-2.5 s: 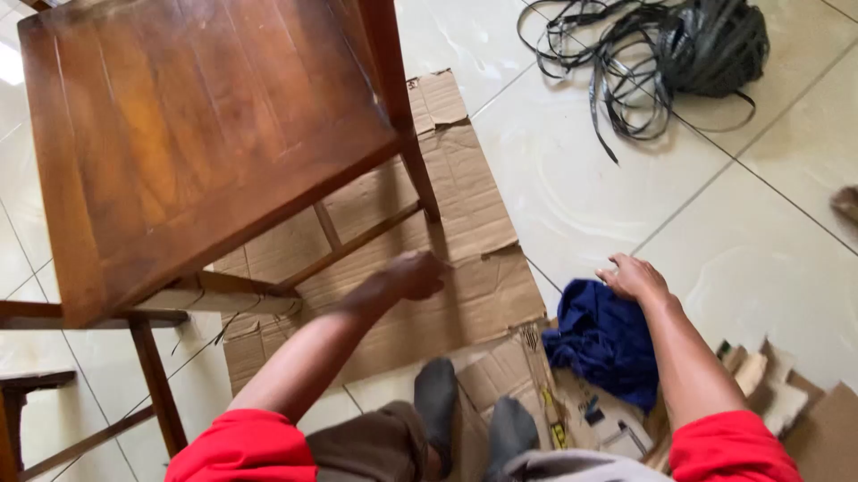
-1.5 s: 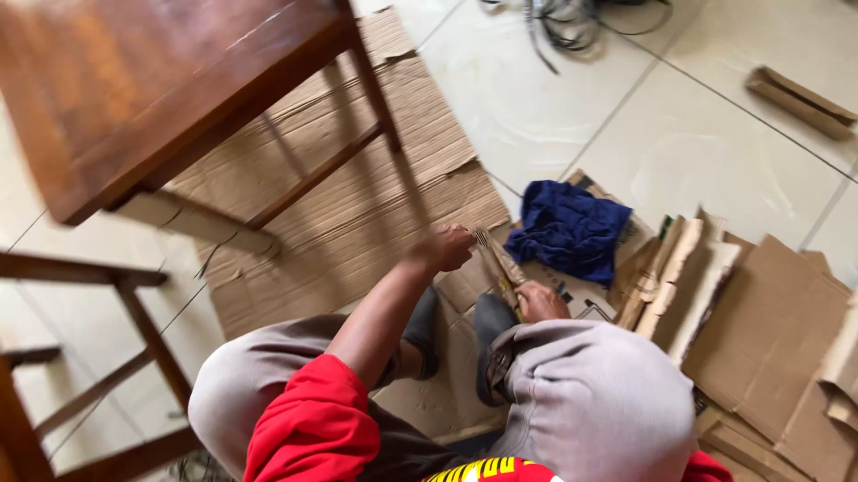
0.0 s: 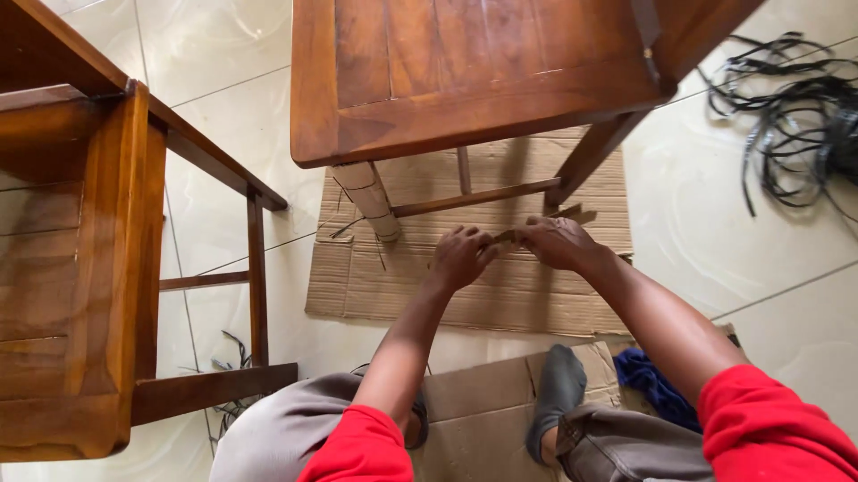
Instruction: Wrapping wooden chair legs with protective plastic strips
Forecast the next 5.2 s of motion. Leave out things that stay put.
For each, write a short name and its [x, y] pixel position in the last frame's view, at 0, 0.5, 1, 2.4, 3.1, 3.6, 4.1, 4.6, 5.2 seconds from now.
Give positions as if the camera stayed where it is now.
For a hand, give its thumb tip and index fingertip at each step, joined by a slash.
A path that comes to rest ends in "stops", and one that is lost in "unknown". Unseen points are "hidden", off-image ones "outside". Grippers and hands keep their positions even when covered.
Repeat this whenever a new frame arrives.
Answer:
notched cardboard strip: [516, 233] [476, 211] [477, 203] [476, 205] [476, 210] [474, 210] [471, 219] stops
left hand: [498, 248]/[493, 244] [448, 221]/[448, 218] [444, 212]/[444, 212] [440, 225]/[436, 211] [458, 225]/[436, 220] [458, 227]/[437, 222] [454, 234]/[436, 226] [454, 233]/[436, 223] [453, 238]/[442, 206]
right hand: [527, 245]/[526, 244] [495, 218]/[495, 209] [499, 204]/[499, 201] [497, 214]/[500, 194] [494, 215]/[504, 202] [494, 217]/[504, 203] [494, 227]/[501, 212] [501, 226]/[502, 207] [508, 229]/[509, 196]

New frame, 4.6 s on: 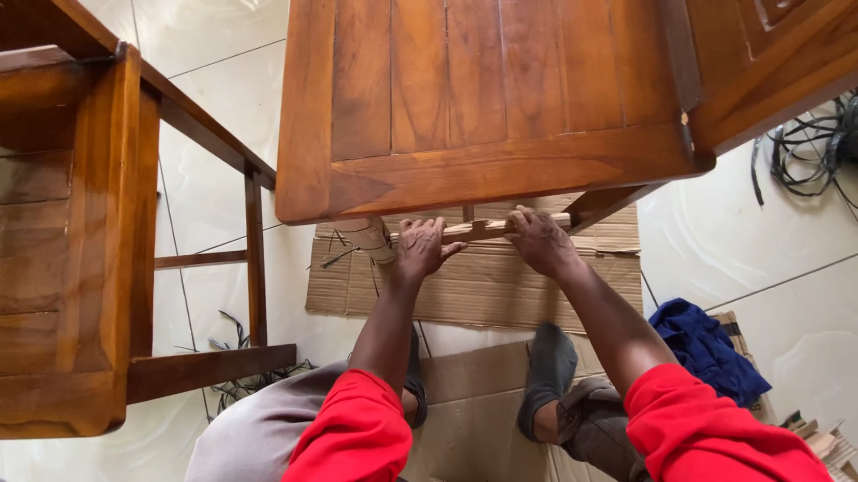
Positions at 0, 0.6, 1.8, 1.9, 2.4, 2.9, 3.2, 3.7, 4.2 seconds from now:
short black plastic strip: hidden hidden hidden hidden hidden hidden hidden [305, 361] [329, 355]
left hand: [460, 243]/[441, 232] [459, 249]/[448, 217] [396, 341]/[396, 336] [376, 358]/[375, 352] [286, 411]/[264, 411] [276, 405]/[276, 400] [259, 401]/[268, 401] [285, 372]/[298, 371] [310, 366]/[315, 364]
right hand: [509, 238]/[510, 217] [516, 241]/[517, 207] [418, 342]/[415, 330] [395, 350]/[395, 340] [382, 371]/[383, 363] [395, 369]/[397, 363] [377, 367]/[381, 360] [329, 362]/[335, 360] [344, 349]/[348, 345]

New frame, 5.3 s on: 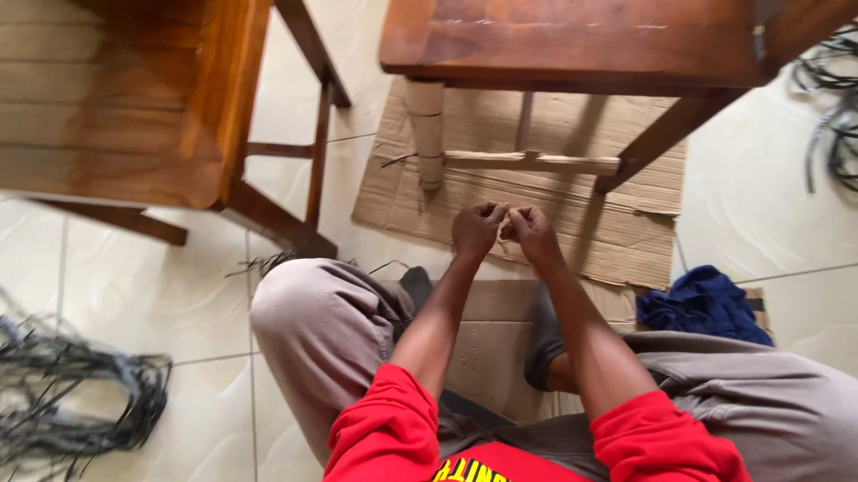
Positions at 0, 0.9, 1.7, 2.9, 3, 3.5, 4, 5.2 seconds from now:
notched cardboard strip: [531, 161] [521, 165] [522, 172] [510, 181] [511, 181] [516, 176] [521, 173] [525, 171]
short black plastic strip: [505, 218] [592, 208] [578, 180] [579, 171] [579, 171] [582, 173] [591, 170] [596, 170]
left hand: [504, 208]/[502, 210] [564, 181]/[580, 156] [573, 178]/[574, 168] [569, 161]/[558, 161] [569, 161]/[557, 160] [577, 168]/[569, 166] [581, 176]/[587, 172] [587, 175]/[592, 175]
right hand: [511, 210]/[510, 212] [586, 215]/[583, 223] [586, 180]/[583, 180] [580, 164]/[587, 178] [580, 165]/[584, 179] [579, 183]/[578, 195] [591, 173]/[597, 175] [597, 172]/[601, 172]

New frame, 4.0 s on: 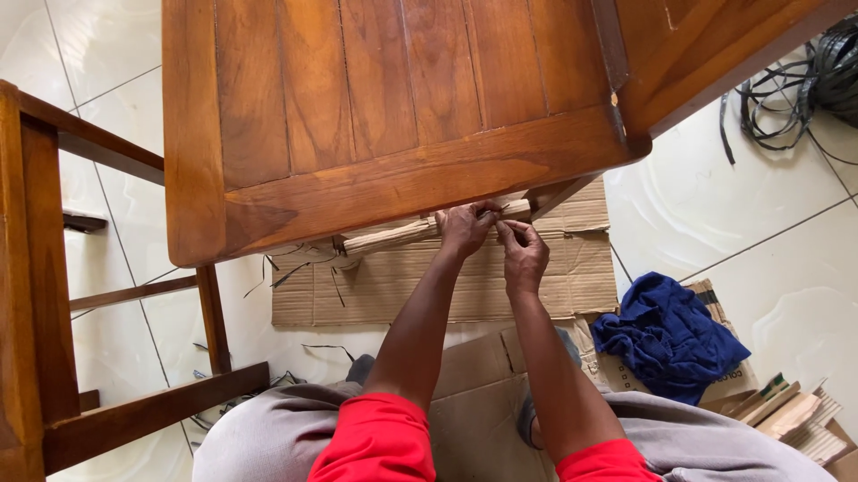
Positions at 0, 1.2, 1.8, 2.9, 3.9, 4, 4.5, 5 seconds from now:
left hand: [493, 218]/[498, 212] [497, 220]/[502, 218] [488, 212]/[490, 210] [489, 215]/[477, 215] [496, 208]/[483, 214] [501, 209]/[489, 214] [502, 207]/[492, 218] [504, 211]/[497, 215]

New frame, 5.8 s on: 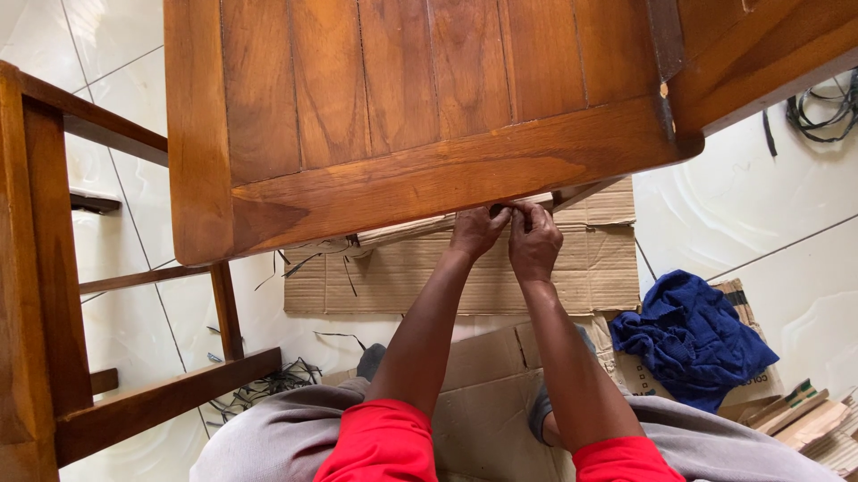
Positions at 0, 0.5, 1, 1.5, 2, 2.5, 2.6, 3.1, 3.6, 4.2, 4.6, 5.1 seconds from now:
long black plastic strip: [345, 335] [345, 335] [345, 335] [345, 335] [345, 335] [345, 335] [345, 335] [345, 335] [345, 335] [340, 328] [353, 332] [385, 321]
left hand: [519, 203]/[499, 218] [521, 207]/[499, 222] [517, 208]/[503, 214] [514, 207]/[500, 212] [515, 207]/[498, 213] [512, 205]/[493, 210] [513, 203]/[492, 207] [479, 226]/[490, 218] [383, 310]/[388, 298] [354, 331]/[361, 325] [356, 325]/[359, 320] [385, 300]/[375, 285]
right hand: [516, 211]/[515, 209] [516, 214]/[516, 210] [516, 211]/[515, 207] [515, 211]/[517, 208] [514, 220]/[516, 224] [511, 224]/[510, 231] [511, 228]/[510, 234] [505, 248]/[505, 250] [451, 288]/[451, 287] [442, 316]/[440, 313] [441, 317]/[441, 313] [395, 316]/[390, 302]

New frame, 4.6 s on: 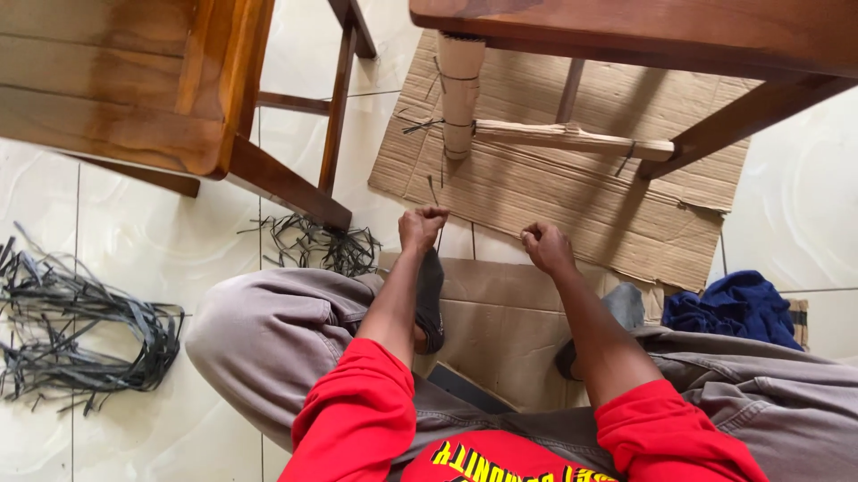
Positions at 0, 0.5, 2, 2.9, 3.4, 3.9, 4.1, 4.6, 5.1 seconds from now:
long black plastic strip: [441, 221] [494, 207] [487, 229] [391, 257] stops
thin black plastic strip: hidden hidden hidden hidden [355, 234] [409, 218] [430, 217] [444, 223] [455, 217]
left hand: [444, 218]/[446, 215] [497, 190]/[490, 175] [442, 204]/[438, 205] [363, 252]/[359, 244] [377, 241]/[366, 226] [405, 215]/[402, 208] [411, 205]/[403, 197] [444, 233]/[445, 219] [446, 231]/[446, 220]
right hand: [526, 236]/[523, 235] [505, 204]/[499, 195] [498, 226]/[503, 230] [437, 243]/[438, 240] [441, 245]/[442, 243] [445, 230]/[448, 231] [446, 210]/[443, 214] [439, 196]/[439, 199] [473, 188]/[483, 181]

